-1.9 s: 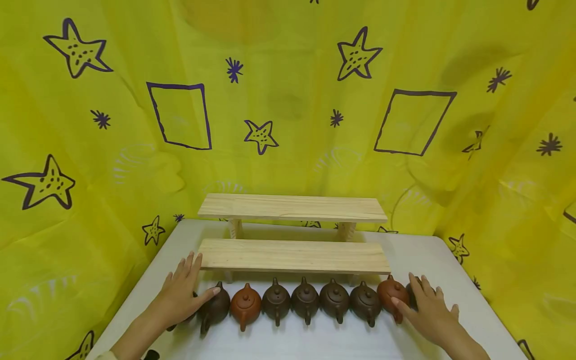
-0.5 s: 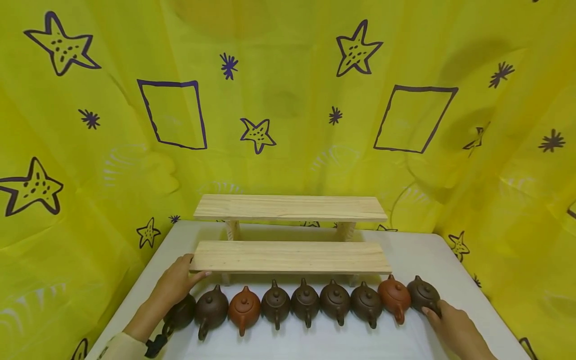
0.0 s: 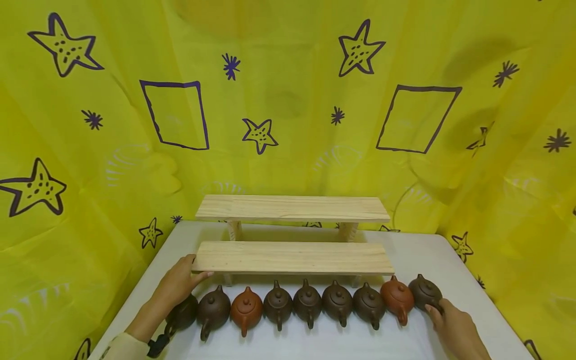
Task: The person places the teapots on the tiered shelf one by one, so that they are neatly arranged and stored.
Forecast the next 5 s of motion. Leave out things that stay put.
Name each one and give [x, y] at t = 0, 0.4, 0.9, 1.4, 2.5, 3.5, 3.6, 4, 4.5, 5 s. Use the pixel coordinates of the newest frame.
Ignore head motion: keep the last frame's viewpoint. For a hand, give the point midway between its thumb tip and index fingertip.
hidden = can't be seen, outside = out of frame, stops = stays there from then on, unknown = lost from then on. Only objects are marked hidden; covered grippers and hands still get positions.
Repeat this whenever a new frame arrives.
dark brown clay teapot: [425, 293] [425, 279] [417, 234] [389, 205] [372, 202] stops
right hand: [437, 312] [439, 298] [430, 254] [400, 221] [380, 214] [406, 289] [406, 302] [404, 322] [404, 322] [410, 319]

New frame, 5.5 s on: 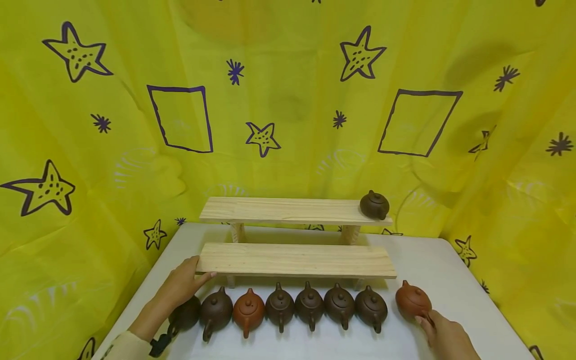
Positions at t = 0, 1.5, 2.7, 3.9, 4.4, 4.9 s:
red clay teapot: [413, 301] [346, 214] [345, 203] stops
right hand: [426, 325] [359, 234] [353, 217] [379, 281] [380, 329] [383, 329]

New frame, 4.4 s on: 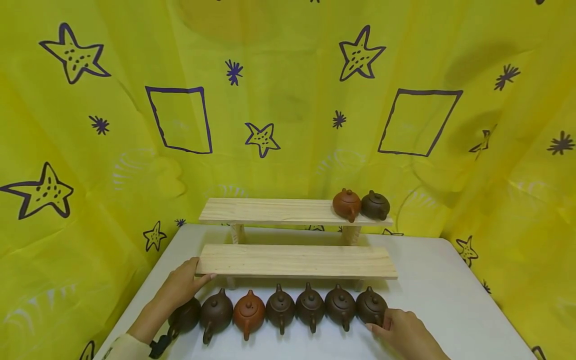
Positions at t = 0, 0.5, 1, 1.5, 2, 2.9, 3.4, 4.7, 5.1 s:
dark brown clay teapot: [371, 307] [371, 307] [372, 307] [373, 309] [360, 276] [317, 208] stops
right hand: [381, 331] [384, 330] [382, 332] [387, 332] [374, 302] [326, 225] [326, 219] [343, 261] [352, 302]

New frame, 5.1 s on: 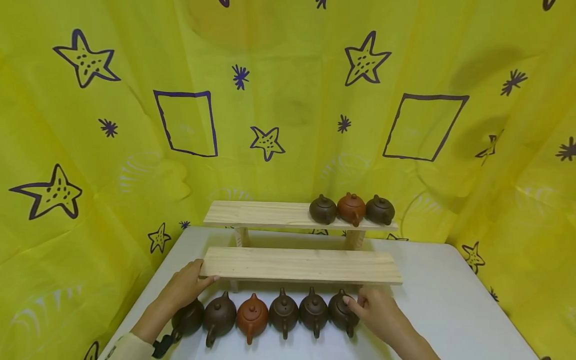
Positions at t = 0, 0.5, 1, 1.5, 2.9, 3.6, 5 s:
dark brown clay teapot: [342, 310] [342, 310] [344, 309] [345, 313] [323, 256] [295, 218] [295, 208]
right hand: [356, 307] [352, 333] [352, 336] [354, 340] [336, 280] [304, 235] [300, 226]

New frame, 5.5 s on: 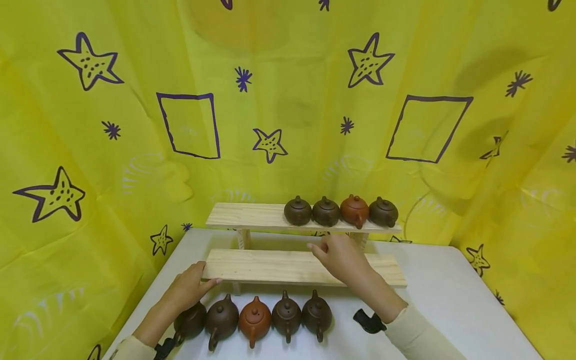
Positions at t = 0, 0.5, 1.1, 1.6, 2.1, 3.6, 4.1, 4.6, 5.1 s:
dark brown clay teapot: [316, 313] [316, 313] [316, 314] [317, 316] [317, 311] [270, 212] stops
right hand: [323, 255] [323, 326] [326, 339] [328, 341] [331, 338] [276, 229] [273, 222] [275, 232] [286, 303]

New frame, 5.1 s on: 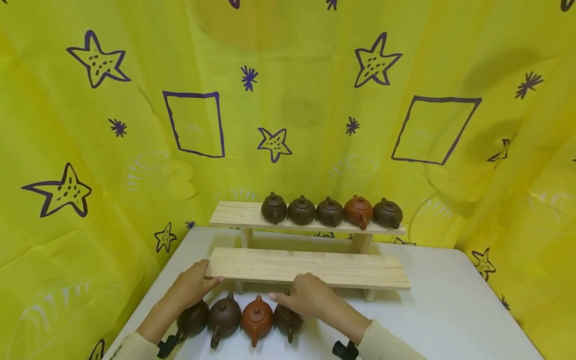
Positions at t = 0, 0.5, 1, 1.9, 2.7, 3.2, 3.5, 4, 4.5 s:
dark brown clay teapot: [287, 318] [287, 318] [288, 314] [289, 317] [289, 312] [269, 265] [254, 244] [245, 221] [244, 212]
right hand: [289, 303] [297, 342] [295, 340] [299, 343] [302, 340] [281, 292] [267, 267] [251, 241] [248, 230]

